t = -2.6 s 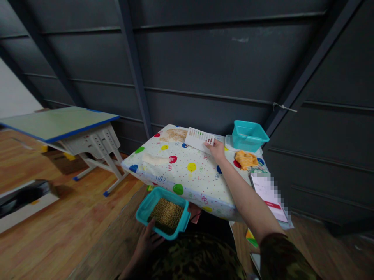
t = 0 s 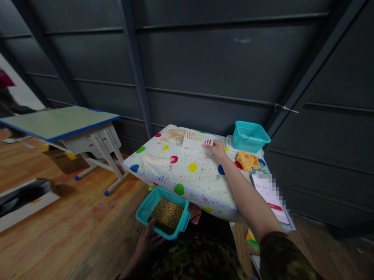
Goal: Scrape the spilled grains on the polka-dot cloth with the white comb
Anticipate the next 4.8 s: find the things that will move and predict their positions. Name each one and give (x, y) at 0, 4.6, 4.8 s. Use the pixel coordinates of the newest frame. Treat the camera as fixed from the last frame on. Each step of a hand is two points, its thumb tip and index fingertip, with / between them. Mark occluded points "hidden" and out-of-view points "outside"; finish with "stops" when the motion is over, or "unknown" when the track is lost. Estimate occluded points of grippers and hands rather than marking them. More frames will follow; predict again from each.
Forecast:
left hand: (154, 223)/(153, 219) (153, 216)/(152, 216) (154, 215)/(155, 216)

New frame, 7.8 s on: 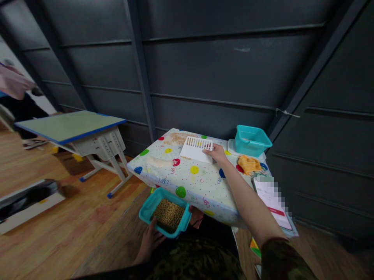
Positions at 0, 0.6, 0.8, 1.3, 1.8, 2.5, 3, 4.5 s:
white slotted comb scraper: (197, 149) (194, 149) (193, 149) (198, 155) (205, 160) (205, 172) (200, 187) (208, 150)
teal container of soybeans: (166, 212) (157, 213) (157, 214) (163, 215) (165, 213) (168, 212) (168, 212) (165, 210)
left hand: (156, 218)/(157, 219) (147, 227)/(143, 220) (146, 228)/(142, 221) (150, 220)/(150, 219) (153, 217)/(153, 216) (159, 216)/(159, 217) (158, 214)/(160, 216) (156, 212)/(155, 214)
right hand: (203, 151)/(205, 147) (201, 148)/(203, 140) (200, 147)/(201, 139) (206, 155)/(207, 146) (214, 161)/(215, 152) (213, 173)/(217, 167) (209, 185)/(216, 175) (215, 151)/(222, 147)

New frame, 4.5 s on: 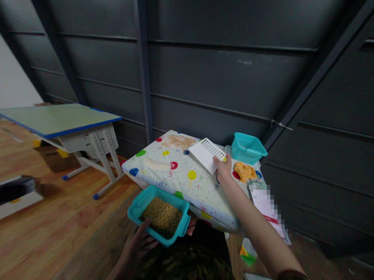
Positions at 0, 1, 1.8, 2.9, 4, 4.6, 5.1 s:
white slotted comb scraper: (207, 155) (194, 150) (191, 150) (190, 153) (186, 148) (189, 150) (199, 150)
right hand: (214, 156)/(221, 152) (201, 151)/(205, 144) (199, 152)/(202, 144) (198, 153)/(200, 144) (191, 140)/(192, 134) (196, 143)/(195, 137) (206, 149)/(208, 147)

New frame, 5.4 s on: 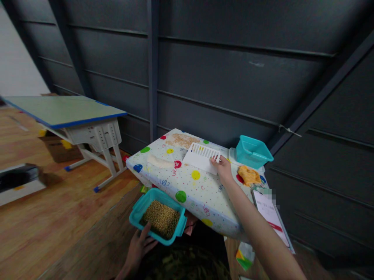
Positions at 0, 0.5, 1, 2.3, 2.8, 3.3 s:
white slotted comb scraper: (202, 158) (198, 166) (198, 175) (204, 148) (183, 154) (159, 160)
left hand: (150, 224)/(149, 222) (146, 224)/(144, 221) (150, 220)/(147, 218) (154, 217)/(153, 218) unknown
right hand: (211, 159)/(212, 159) (207, 169)/(209, 171) (208, 178)/(209, 179) (212, 152)/(214, 153) (190, 161)/(191, 163) (170, 165)/(168, 164)

